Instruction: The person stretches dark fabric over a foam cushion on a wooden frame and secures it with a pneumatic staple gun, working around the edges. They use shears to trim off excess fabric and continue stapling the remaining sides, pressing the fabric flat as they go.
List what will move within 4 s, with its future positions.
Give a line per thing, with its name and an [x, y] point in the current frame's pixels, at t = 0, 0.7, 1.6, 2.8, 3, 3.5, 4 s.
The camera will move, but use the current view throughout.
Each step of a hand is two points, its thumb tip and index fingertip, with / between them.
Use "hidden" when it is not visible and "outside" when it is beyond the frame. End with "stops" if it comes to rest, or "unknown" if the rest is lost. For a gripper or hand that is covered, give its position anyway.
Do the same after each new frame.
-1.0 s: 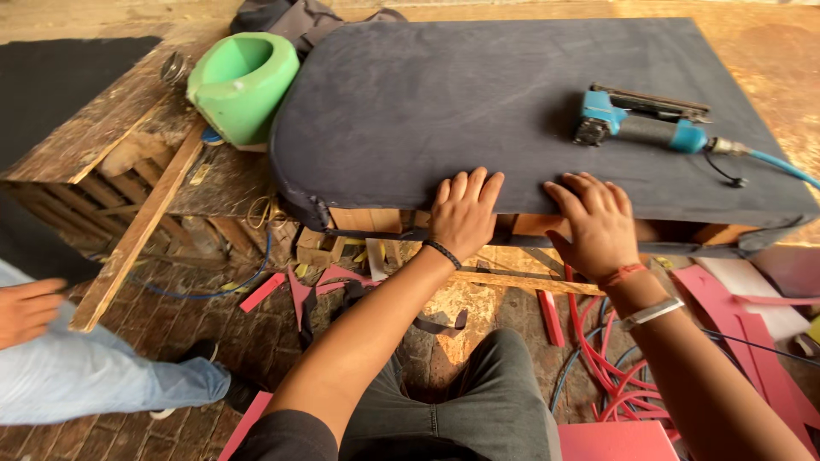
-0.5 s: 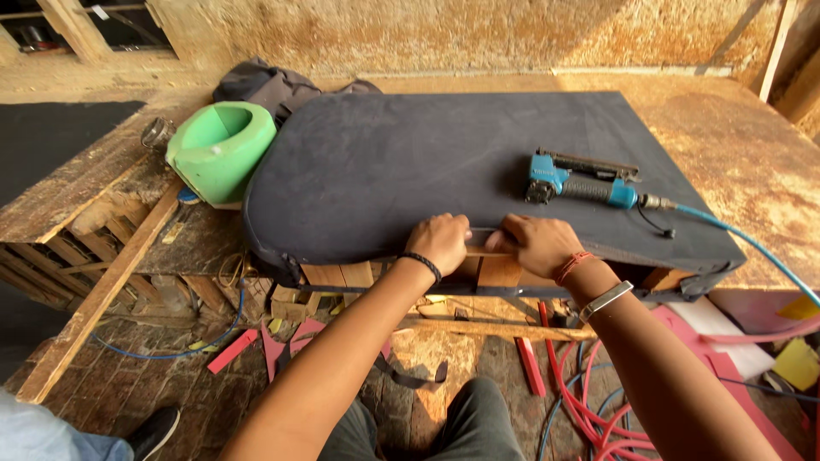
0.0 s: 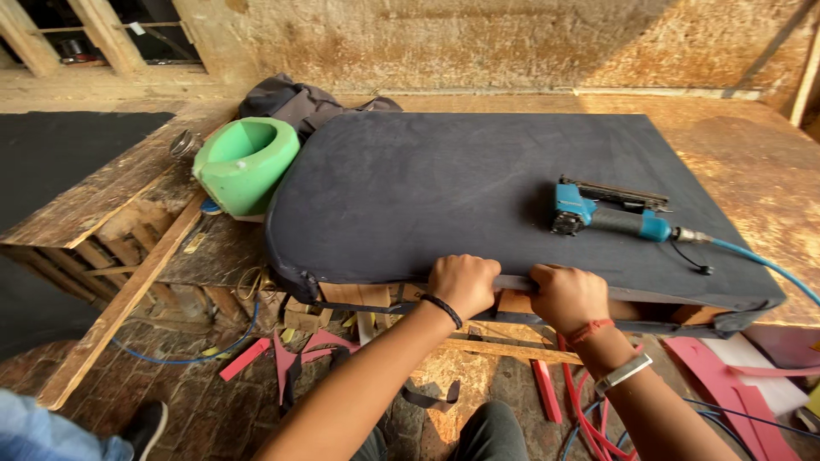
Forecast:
blue pneumatic staple gun: [606, 214] [606, 214] [615, 310] [659, 425] [669, 394] [647, 370] [601, 374]
left hand: [493, 283]/[489, 282] [528, 307]/[537, 255] [524, 318]/[537, 256] [570, 313]/[585, 266] [582, 310]/[617, 277] [569, 306]/[608, 276] [579, 283]/[608, 268]
right hand: [531, 286]/[538, 286] [530, 316]/[545, 319] [599, 336]/[626, 300] [683, 429]/[645, 392] [686, 404]/[654, 369] [654, 367]/[644, 354] [600, 369]/[584, 349]

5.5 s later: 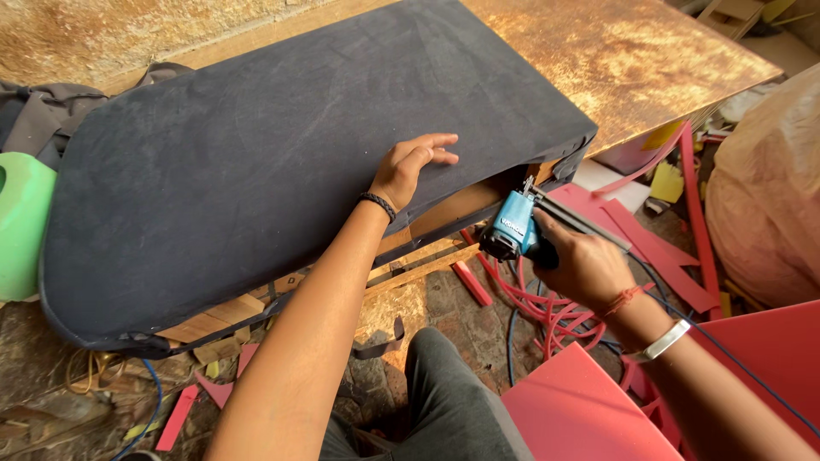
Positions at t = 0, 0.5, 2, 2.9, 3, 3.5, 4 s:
blue pneumatic staple gun: [538, 228] [555, 208] [414, 114] [432, 102] stops
left hand: [426, 149]/[454, 136] [430, 143]/[454, 133] [174, 280]/[158, 274] [334, 223]/[309, 189] [340, 228]/[309, 188] [366, 230]/[377, 181] [363, 227]/[374, 179]
right hand: [544, 265]/[539, 216] [561, 233]/[568, 209] [432, 143]/[419, 114] [415, 196]/[390, 182] [413, 206]/[389, 191] [437, 178]/[442, 189] [420, 145]/[415, 85]

